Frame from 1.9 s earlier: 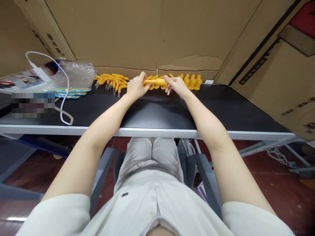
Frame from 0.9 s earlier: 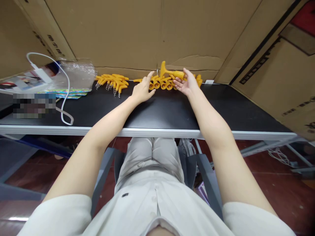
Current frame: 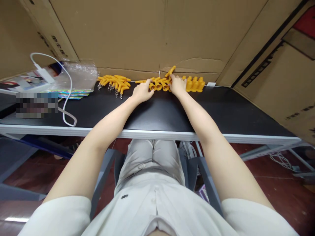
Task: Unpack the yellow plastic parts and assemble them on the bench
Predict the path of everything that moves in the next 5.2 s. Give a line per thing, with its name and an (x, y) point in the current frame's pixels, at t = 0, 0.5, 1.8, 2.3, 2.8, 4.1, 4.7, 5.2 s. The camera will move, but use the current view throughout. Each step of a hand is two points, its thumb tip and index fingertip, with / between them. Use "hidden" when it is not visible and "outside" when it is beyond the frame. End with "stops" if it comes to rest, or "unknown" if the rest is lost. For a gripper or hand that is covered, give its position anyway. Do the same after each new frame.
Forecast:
yellow corkscrew with sleeve: (171, 75) (169, 84) (169, 84) (169, 84) (169, 84) hidden hidden hidden
yellow T-handle corkscrew: hidden hidden hidden hidden hidden (142, 77) (149, 87) (148, 85)
yellow plastic corkscrew sleeve: hidden hidden (185, 88) (185, 89) (185, 91) (159, 91) (161, 88) (161, 85)
left hand: (151, 91)/(151, 82) (152, 91)/(152, 83) (150, 89)/(150, 85) (128, 84)/(120, 85) unknown

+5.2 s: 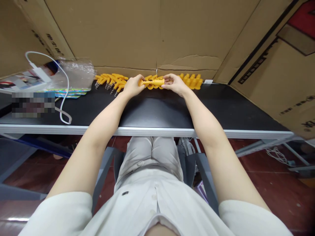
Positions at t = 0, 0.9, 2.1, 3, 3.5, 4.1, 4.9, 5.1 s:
yellow T-handle corkscrew: (146, 83) (147, 82) (146, 82) (146, 83) (146, 83) (147, 78) (163, 79) (162, 78)
left hand: (143, 86)/(145, 82) (145, 85)/(147, 81) (147, 87)/(145, 82) (147, 87)/(146, 83) (147, 87)/(147, 82) (150, 88)/(148, 72) (144, 87)/(146, 75) (145, 88)/(147, 77)
right hand: (156, 87)/(161, 80) (160, 66)/(161, 82) (162, 78)/(162, 81) (161, 73)/(162, 80) (160, 80)/(162, 82) (161, 75)/(165, 77) (161, 85)/(160, 75) (177, 71)/(178, 64)

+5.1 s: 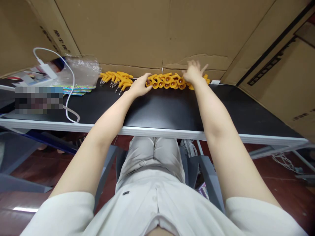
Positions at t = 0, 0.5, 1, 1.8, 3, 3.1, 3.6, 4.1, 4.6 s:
yellow T-handle corkscrew: hidden hidden hidden (122, 66) (143, 71) (143, 71) (149, 84) (151, 82) (151, 78)
yellow plastic corkscrew sleeve: hidden hidden (193, 87) (192, 88) (165, 85) (164, 85) (164, 83) stops
left hand: (150, 87)/(152, 76) (143, 84)/(144, 78) (127, 86)/(121, 79) (127, 65)/(126, 67) (143, 72)/(142, 72) (142, 72)/(142, 72) (151, 78)/(148, 74) (151, 86)/(152, 74) (153, 83)/(153, 71)
right hand: (184, 71)/(185, 64) (192, 84)/(193, 78) (193, 83)/(192, 83) (191, 85)/(195, 81) (162, 88)/(159, 85) (162, 88)/(159, 85) (162, 85)/(160, 83) (161, 85)/(160, 82) (161, 85)/(160, 79)

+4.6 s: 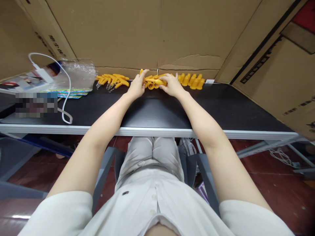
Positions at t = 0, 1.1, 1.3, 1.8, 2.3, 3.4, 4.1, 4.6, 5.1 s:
left hand: (148, 84)/(149, 72) (146, 87)/(147, 80) (145, 87)/(147, 81) (146, 87)/(147, 81) (145, 86)/(146, 79) stops
right hand: (157, 86)/(156, 80) (159, 75)/(163, 82) (157, 79)/(163, 83) (158, 69)/(160, 85) (160, 67)/(160, 83) (160, 70)/(160, 85) (159, 80)/(161, 81) (158, 73)/(161, 82) (160, 70)/(161, 80)

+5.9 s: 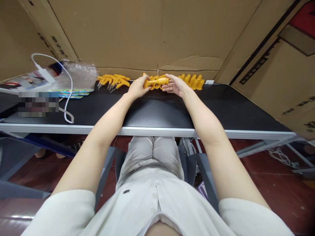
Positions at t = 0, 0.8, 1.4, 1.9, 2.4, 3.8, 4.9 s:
yellow T-handle corkscrew: (149, 81) (161, 60) (157, 75) (159, 77) (159, 77) (159, 77) hidden
yellow plastic corkscrew sleeve: (162, 81) (171, 65) (162, 77) (160, 80) (160, 80) (160, 80) hidden
yellow T-handle corkscrew: hidden hidden hidden hidden hidden (120, 69) (143, 76)
left hand: (150, 89)/(150, 81) (145, 86)/(146, 79) (145, 87)/(147, 83) (146, 88)/(148, 89) (146, 88)/(148, 89) (129, 67)/(129, 70) (151, 72)/(147, 79)
right hand: (163, 69)/(164, 80) (162, 65)/(163, 63) (156, 74)/(160, 74) (183, 81)/(180, 76) (182, 78)/(186, 77) (179, 75)/(181, 69) unknown

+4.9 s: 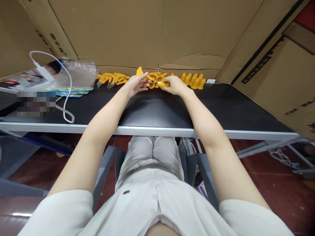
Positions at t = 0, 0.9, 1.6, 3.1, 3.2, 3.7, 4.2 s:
yellow T-handle corkscrew: (143, 75) (148, 81) stops
left hand: (152, 70)/(148, 78) (148, 88)/(149, 78) (146, 86)/(147, 79) stops

